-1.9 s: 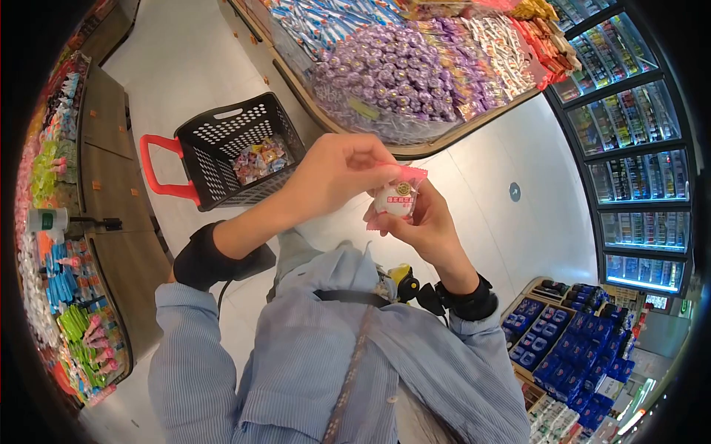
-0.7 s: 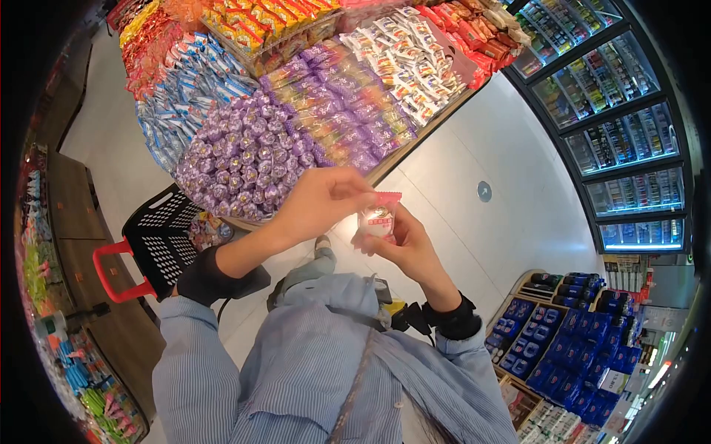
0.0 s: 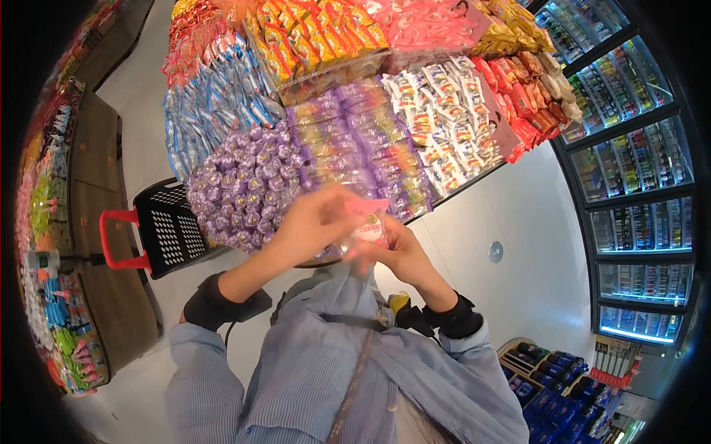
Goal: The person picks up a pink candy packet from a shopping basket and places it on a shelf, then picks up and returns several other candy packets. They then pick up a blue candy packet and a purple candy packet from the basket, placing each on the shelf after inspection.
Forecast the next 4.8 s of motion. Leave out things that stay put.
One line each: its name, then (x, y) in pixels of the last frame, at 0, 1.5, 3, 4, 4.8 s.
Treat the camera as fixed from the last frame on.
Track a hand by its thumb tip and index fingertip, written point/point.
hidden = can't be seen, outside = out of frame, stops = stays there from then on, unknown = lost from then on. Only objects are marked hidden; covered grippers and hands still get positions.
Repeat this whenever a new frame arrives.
left hand: (358, 220)/(358, 207) (425, 47)/(427, 39) (411, 35)/(412, 30) (416, 42)/(408, 42) (377, 141)/(370, 125)
right hand: (360, 245)/(353, 221) (465, 44)/(465, 36) (433, 42)/(428, 36) (427, 44)/(425, 41) (461, 122)/(454, 114)

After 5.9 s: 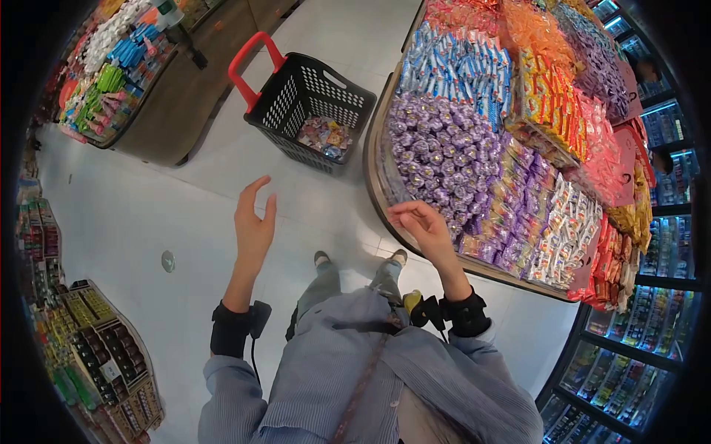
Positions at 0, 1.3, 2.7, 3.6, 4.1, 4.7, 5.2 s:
white candy packet with red, yellow and blue print: hidden hidden hidden hidden hidden (321, 105) (312, 46)
left hand: (272, 196)/(266, 179) (267, 86)/(269, 78) (307, 119)/(306, 119) (309, 122)/(310, 122) (308, 131)/(309, 130) (319, 110)/(319, 107) (301, 45)/(301, 43)
right hand: (402, 218)/(397, 210) (336, 94)/(333, 93) (326, 133)/(324, 135) (330, 132)/(327, 134) (330, 132)/(327, 134) (329, 112)/(327, 114) (327, 46)/(316, 50)

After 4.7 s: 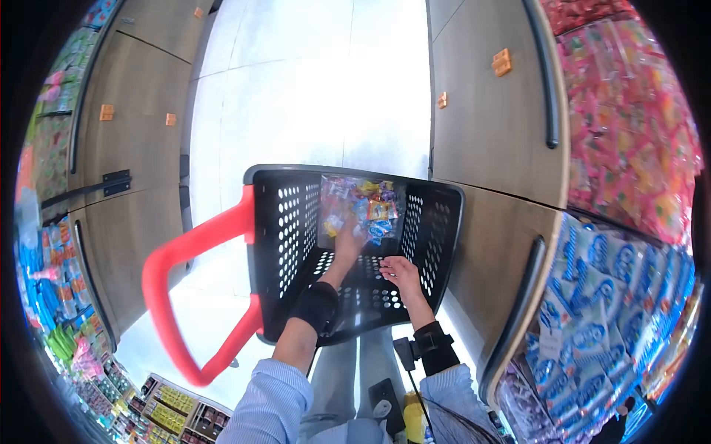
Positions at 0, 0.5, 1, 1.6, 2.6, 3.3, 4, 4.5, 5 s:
white candy packet with red, yellow and blue print: (358, 216) (400, 429) outside outside outside (604, 443) (611, 427) (602, 423) (632, 404)
left hand: (359, 233)/(357, 224) outside outside unknown
right hand: (391, 260)/(385, 259) (447, 407)/(405, 401) outside outside outside (603, 440)/(606, 436) (609, 425)/(611, 422) (602, 424)/(604, 421) (633, 404)/(636, 402)

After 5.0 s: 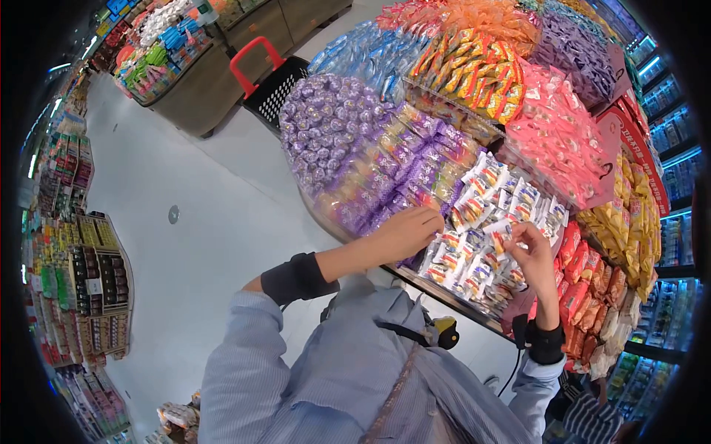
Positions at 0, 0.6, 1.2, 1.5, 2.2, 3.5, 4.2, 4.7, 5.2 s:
white candy packet with red, yellow and blue print: (501, 240) (473, 220) (462, 227) (460, 228) hidden (483, 221) (468, 218) (476, 226) (472, 226)
left hand: (433, 240)/(440, 231) (451, 246)/(455, 233) (451, 252)/(460, 244) (449, 247)/(460, 239) (432, 286)/(450, 278) (460, 227)/(475, 219) (465, 212)/(471, 210) (471, 229)/(472, 221) (464, 231)/(472, 228)
right hand: (506, 245)/(511, 236) (478, 227)/(482, 219) (466, 233)/(466, 230) (465, 230)/(467, 228) (480, 225)/(482, 217) (494, 227)/(499, 214) (459, 335)/(456, 330) (438, 336)/(436, 338) (423, 333)/(428, 340)

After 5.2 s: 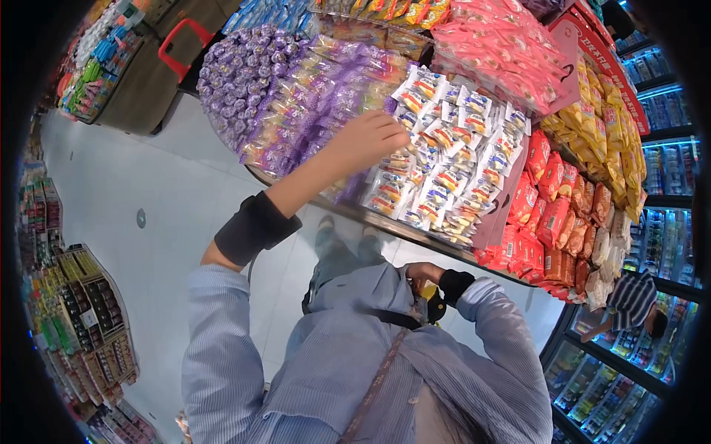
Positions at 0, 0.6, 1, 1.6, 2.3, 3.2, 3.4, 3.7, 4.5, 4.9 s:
white candy packet with red, yellow and blue print: (404, 138) (359, 172) (364, 207) (412, 169) (429, 223) (396, 160) (394, 157) hidden hidden hidden
left hand: (395, 145)/(404, 140) (363, 162)/(355, 155) (374, 190)/(369, 187) (399, 162)/(402, 159) (402, 237)/(415, 244) (394, 208)/(405, 176) (393, 208)/(404, 170) (327, 198)/(333, 174) (166, 257)/(165, 253) (148, 196)/(148, 193)
right hand: (395, 277)/(403, 284) (396, 267)/(406, 275) (404, 264)/(412, 271) (407, 256)/(407, 247) (444, 221)/(430, 201) (446, 162)/(447, 147) (438, 166)/(439, 152) (314, 182)/(307, 167) (161, 178)/(164, 174) (166, 126)/(169, 125)

